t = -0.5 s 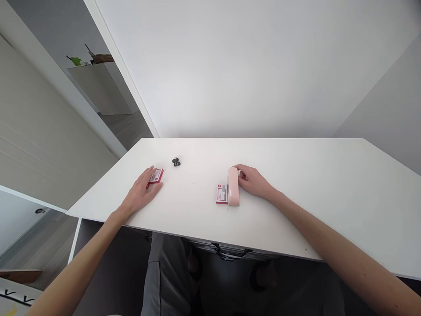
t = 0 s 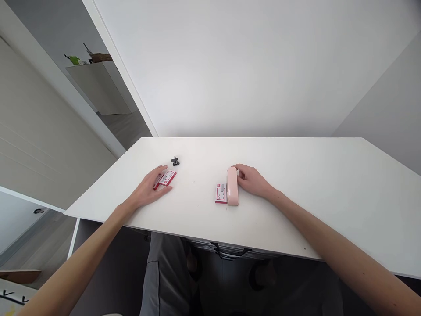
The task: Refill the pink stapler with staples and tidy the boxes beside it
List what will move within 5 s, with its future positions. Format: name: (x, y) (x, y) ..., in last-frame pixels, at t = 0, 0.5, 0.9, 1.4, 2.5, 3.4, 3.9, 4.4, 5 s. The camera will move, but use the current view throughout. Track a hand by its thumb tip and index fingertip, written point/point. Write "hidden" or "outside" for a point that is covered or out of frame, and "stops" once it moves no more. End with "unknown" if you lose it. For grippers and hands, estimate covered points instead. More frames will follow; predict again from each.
red and white staple box: (168, 177) (184, 180) (205, 185) (222, 189) (223, 199) stops
red and white staple box: (158, 181) (174, 183) (193, 186) (209, 185) (221, 187) stops
black binder clips: (175, 162) (175, 162) (175, 162) (175, 162) (175, 162) (175, 162) (175, 162) (175, 162) (209, 171)
left hand: (171, 186)/(167, 167) (186, 187)/(184, 170) (206, 196)/(202, 170) (225, 205)/(221, 167) (221, 203)/(215, 172) (221, 202)/(215, 171) (221, 202)/(215, 171) (184, 172)/(178, 156) (193, 183)/(202, 163)

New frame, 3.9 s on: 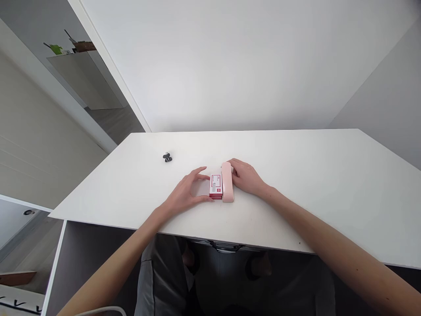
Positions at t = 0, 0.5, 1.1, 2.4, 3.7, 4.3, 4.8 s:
pink stapler: (227, 182) (227, 182) (227, 182) (227, 182) (225, 185) (247, 181) (281, 174)
red and white staple box: (216, 198) (216, 198) (216, 198) (216, 198) (213, 205) (238, 202) (271, 195)
red and white staple box: (216, 196) (216, 196) (216, 196) (216, 196) (222, 198) (244, 196) (274, 190)
red and white staple box: (216, 184) (216, 185) (216, 185) (216, 185) (219, 188) (240, 186) (271, 180)
black binder clips: (167, 157) (167, 157) (201, 167) (217, 174) (218, 175) (231, 174) (260, 168)
left hand: (214, 200)/(208, 168) (175, 169)/(169, 153) (185, 181)/(194, 159) (181, 181)/(187, 166) (159, 176)/(162, 163) stops
right hand: (231, 172)/(226, 174) (231, 172)/(225, 173) (231, 172)/(225, 173) (234, 167)/(226, 166) (187, 178)/(197, 166) (206, 177)/(213, 166) (234, 169)/(239, 159)

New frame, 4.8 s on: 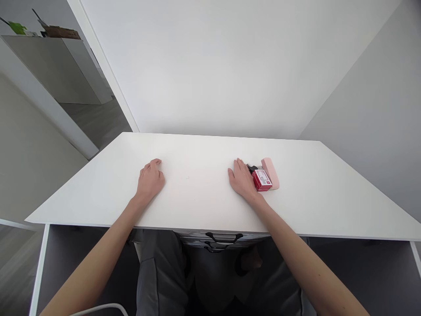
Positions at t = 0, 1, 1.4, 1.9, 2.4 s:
pink stapler: (270, 173) (299, 173) stops
red and white staple box: (263, 190) (288, 186) stops
red and white staple box: (264, 187) (290, 184) stops
red and white staple box: (262, 178) (288, 175) stops
black binder clips: (253, 169) (281, 166) stops
left hand: (160, 174)/(162, 162) (160, 172)/(162, 161) (161, 173)/(162, 161) (161, 172)/(162, 161) (168, 169)/(170, 163)
right hand: (231, 170)/(234, 161) (258, 163)/(262, 158) (258, 164)/(263, 157) (257, 166)/(259, 160) (245, 174)/(246, 165)

